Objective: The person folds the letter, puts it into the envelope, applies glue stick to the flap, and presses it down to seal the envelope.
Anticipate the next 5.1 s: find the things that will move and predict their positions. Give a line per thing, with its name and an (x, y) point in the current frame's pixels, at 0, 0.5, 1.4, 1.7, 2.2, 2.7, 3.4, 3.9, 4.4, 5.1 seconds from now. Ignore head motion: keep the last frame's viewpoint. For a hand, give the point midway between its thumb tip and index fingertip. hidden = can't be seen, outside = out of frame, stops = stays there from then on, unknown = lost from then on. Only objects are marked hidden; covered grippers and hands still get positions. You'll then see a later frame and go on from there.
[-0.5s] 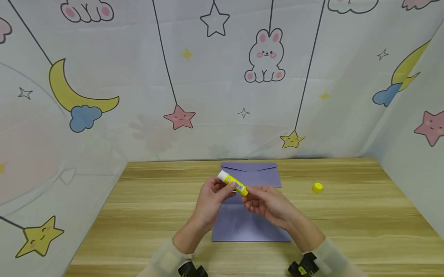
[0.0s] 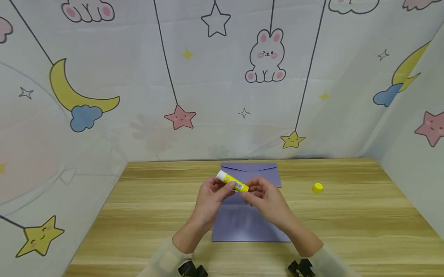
yellow glue stick: (232, 182) (232, 182) (233, 181) (233, 182) (246, 174) (261, 186) (264, 198) (259, 207) (247, 208) (248, 210)
left hand: (229, 181) (228, 181) (229, 181) (229, 181) (227, 180) (224, 189) (227, 215) (229, 219) stops
right hand: (238, 190) (238, 188) (238, 188) (238, 187) (251, 174) (260, 179) (258, 192) (252, 202) (240, 204) (240, 207)

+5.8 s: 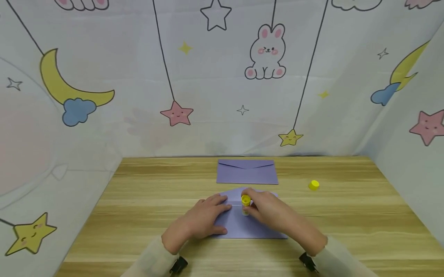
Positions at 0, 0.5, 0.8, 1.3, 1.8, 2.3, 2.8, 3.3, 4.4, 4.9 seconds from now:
yellow glue stick: (246, 205) (234, 207) (244, 207) (256, 206) (236, 205) (243, 207) (258, 206) (259, 192) (243, 166) (239, 169)
left hand: (225, 217) (225, 217) (225, 217) (225, 217) (225, 217) (225, 216) (225, 216) (225, 214) (239, 167) (233, 166)
right hand: (238, 201) (226, 203) (238, 205) (248, 201) (229, 201) (235, 204) (250, 203) (253, 188) (247, 172) (245, 173)

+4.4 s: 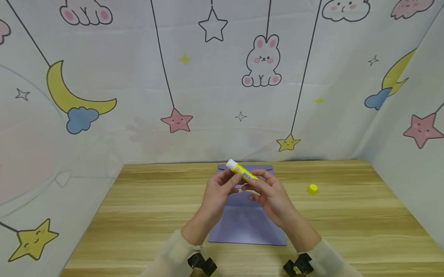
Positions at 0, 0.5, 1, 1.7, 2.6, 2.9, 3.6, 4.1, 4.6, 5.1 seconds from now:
yellow glue stick: (242, 171) (238, 174) (236, 176) (236, 176) (238, 177) (238, 178) (238, 178) (238, 177) (234, 177) (227, 180)
left hand: (238, 172) (232, 171) (231, 172) (231, 173) (231, 174) (232, 174) (232, 174) (233, 174) (232, 175) (225, 176)
right hand: (246, 177) (244, 178) (245, 181) (243, 180) (245, 179) (244, 182) (245, 182) (244, 185) (251, 179) (285, 173)

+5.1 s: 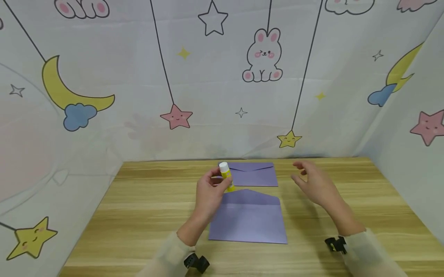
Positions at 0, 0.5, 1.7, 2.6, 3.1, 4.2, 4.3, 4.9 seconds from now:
yellow glue stick: (227, 177) (222, 182) (224, 187) (234, 189) (235, 190) stops
yellow glue stick cap: (314, 185) (314, 185) (281, 175) (250, 184) (250, 186) (248, 188) stops
left hand: (225, 174) (222, 181) (223, 186) (233, 190) (233, 191) (235, 193) stops
right hand: (286, 170) (304, 181) (275, 175) (246, 183) (245, 185) (244, 189) stops

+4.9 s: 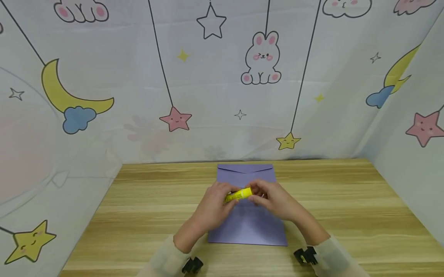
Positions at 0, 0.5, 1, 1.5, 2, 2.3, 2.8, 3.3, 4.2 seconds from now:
yellow glue stick: (236, 195) (238, 196) (232, 190) (238, 192) (240, 194) (241, 191) (250, 190) (272, 192) (314, 186)
yellow glue stick cap: (247, 192) (248, 191) (227, 179) (224, 186) (226, 188) (228, 186) (238, 183) (260, 182) (304, 179)
left hand: (235, 196) (237, 196) (229, 186) (231, 188) (233, 190) (233, 188) (228, 179) (221, 185) (214, 190)
right hand: (242, 194) (243, 192) (238, 190) (234, 194) (235, 194) (235, 192) (244, 189) (266, 189) (306, 184)

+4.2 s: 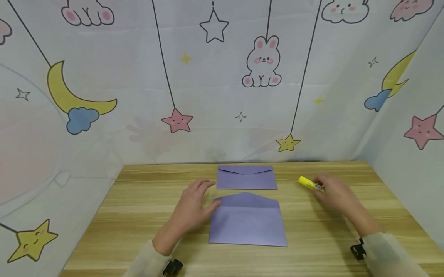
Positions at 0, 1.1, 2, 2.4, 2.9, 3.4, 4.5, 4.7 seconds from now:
left hand: (214, 191) (215, 192) (213, 191) (218, 193) (216, 198) (216, 201) (215, 209) (217, 211)
right hand: (306, 186) (309, 189) (287, 185) (266, 197) (264, 199) (265, 197) (265, 209) (265, 211)

